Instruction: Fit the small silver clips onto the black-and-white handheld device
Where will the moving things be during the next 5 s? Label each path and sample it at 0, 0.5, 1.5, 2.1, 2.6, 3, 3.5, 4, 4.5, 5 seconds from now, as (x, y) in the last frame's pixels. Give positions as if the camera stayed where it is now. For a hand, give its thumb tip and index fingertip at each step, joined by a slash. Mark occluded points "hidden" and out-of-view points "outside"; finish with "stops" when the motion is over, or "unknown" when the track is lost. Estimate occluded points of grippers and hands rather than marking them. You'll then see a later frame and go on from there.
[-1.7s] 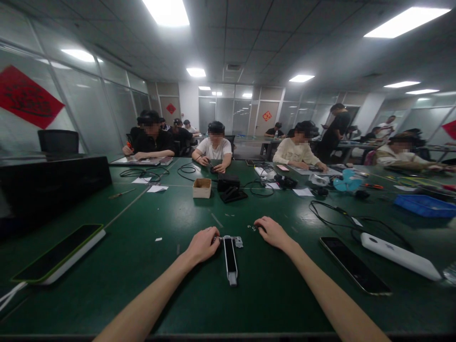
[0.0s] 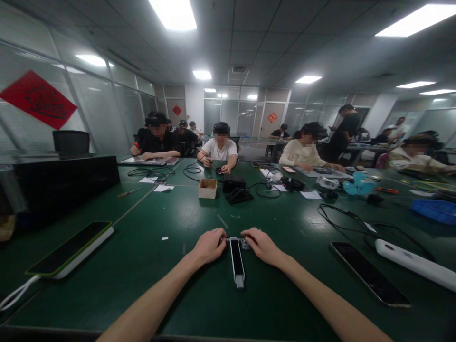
small silver clip: (256, 228) (256, 228) (256, 228) (256, 228) (250, 231) (244, 234) (235, 239) (236, 242) (237, 243) hidden
left hand: (224, 239)/(226, 240) (225, 239)/(226, 239) (225, 240)/(226, 241) (225, 238)/(227, 239) (225, 238)/(227, 237) (226, 236)/(227, 233) (233, 242)/(233, 241) (234, 244)/(237, 243) (235, 247)/(238, 244) (222, 240)/(224, 238)
right hand: (247, 238)/(240, 236) (246, 239)/(241, 239) (245, 240)/(241, 237) (259, 225)/(255, 223) (257, 231)/(254, 227) (254, 226)/(251, 228) (239, 242)/(236, 241) (238, 245)/(237, 244) (239, 244)/(237, 244) (248, 238)/(245, 238)

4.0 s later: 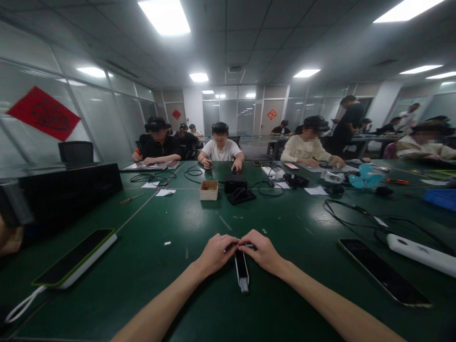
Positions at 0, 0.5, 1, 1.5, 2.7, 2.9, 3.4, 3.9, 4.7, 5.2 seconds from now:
left hand: (237, 246)/(240, 245) (238, 249)/(241, 246) (225, 242)/(227, 240) (228, 244)/(228, 245) stops
right hand: (240, 247)/(239, 246) (242, 246)/(240, 246) (251, 240)/(248, 240) (249, 242)/(247, 244) (263, 230)/(262, 227) (267, 234)/(265, 233) (265, 233)/(262, 234) (256, 234)/(252, 233) (249, 242)/(247, 242) (248, 240)/(246, 242)

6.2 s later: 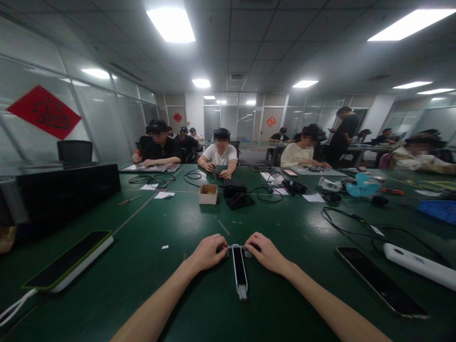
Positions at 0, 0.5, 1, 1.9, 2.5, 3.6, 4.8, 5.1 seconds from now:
left hand: (227, 249)/(227, 250) (227, 249)/(227, 250) (227, 249)/(227, 251) (226, 247)/(227, 248) (237, 247)/(238, 249) (227, 250)/(226, 250) stops
right hand: (247, 245)/(246, 249) (250, 245)/(246, 245) (253, 245)/(247, 247) (264, 239)/(260, 236) (240, 251)/(235, 248) (250, 246)/(248, 248) stops

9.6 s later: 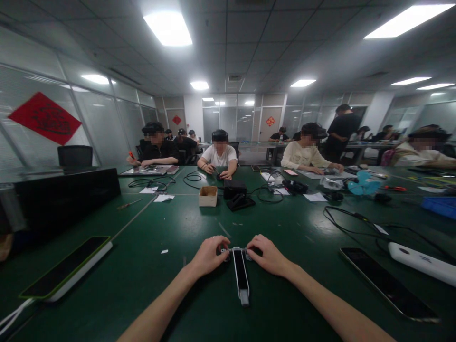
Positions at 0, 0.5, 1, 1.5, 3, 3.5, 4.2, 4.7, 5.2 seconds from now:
black-and-white handheld device: (241, 273) (241, 273) (241, 273) (240, 273) (316, 227) (310, 226) stops
right hand: (248, 251)/(247, 252) (248, 251)/(247, 253) (248, 251)/(247, 252) (248, 251)/(247, 253) (309, 221)/(314, 220) (300, 214)/(300, 214) stops

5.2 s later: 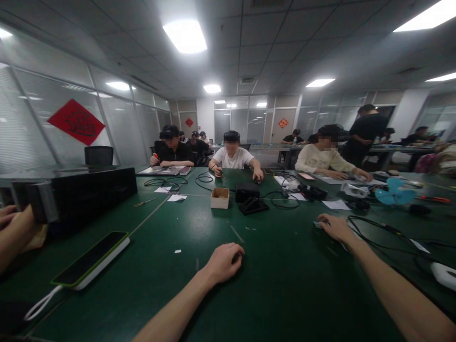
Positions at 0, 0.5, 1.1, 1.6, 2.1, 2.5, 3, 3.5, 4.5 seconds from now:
black-and-white handheld device: (336, 237) (337, 238) (337, 237) (337, 237) (336, 237) (331, 236) (325, 235) (339, 238) (339, 238)

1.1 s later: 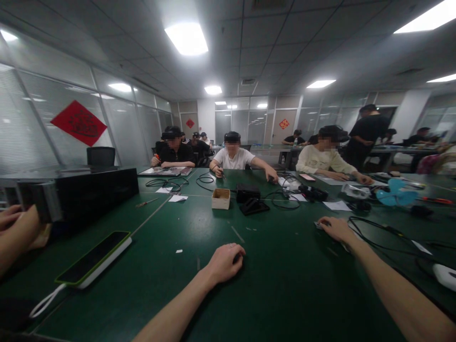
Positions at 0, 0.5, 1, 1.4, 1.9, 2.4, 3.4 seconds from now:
black-and-white handheld device: (338, 237) (338, 237) (337, 237) (331, 236) (325, 235) (339, 238) (339, 238)

